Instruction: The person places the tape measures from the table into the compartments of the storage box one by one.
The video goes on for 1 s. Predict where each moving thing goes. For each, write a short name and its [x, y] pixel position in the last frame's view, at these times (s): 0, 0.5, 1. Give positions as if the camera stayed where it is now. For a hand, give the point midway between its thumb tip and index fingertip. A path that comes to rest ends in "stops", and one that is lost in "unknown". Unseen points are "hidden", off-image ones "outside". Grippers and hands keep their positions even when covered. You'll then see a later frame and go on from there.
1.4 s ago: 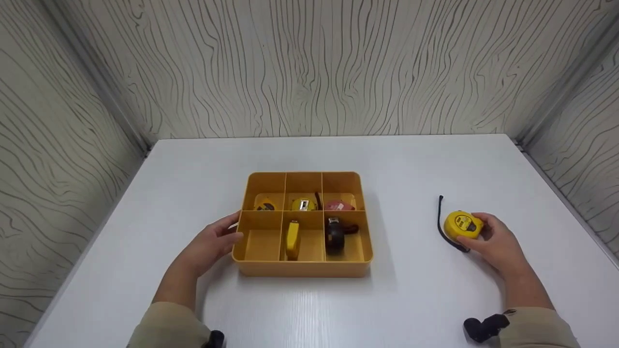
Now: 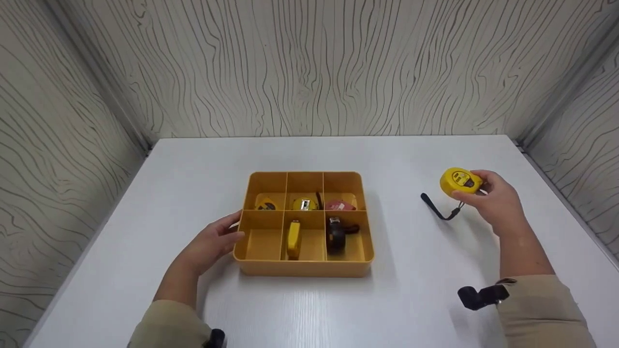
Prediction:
yellow tape measure with black wrist strap: [460, 182] [451, 167] [437, 152]
right hand: [469, 189] [460, 173] [446, 158]

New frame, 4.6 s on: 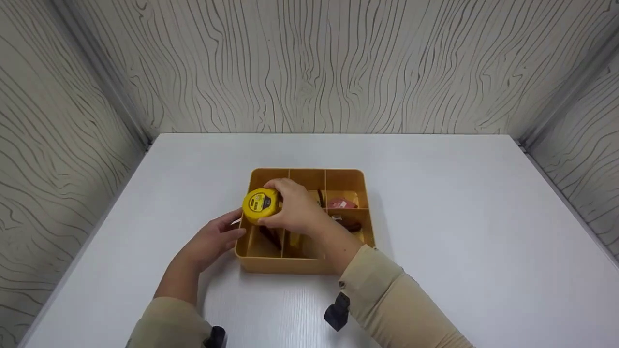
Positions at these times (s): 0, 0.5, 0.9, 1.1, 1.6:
yellow tape measure with black wrist strap: [260, 205] [261, 220] [261, 227] [263, 230] [263, 239]
right hand: [269, 214] [269, 228] [269, 235] [271, 239] [272, 247]

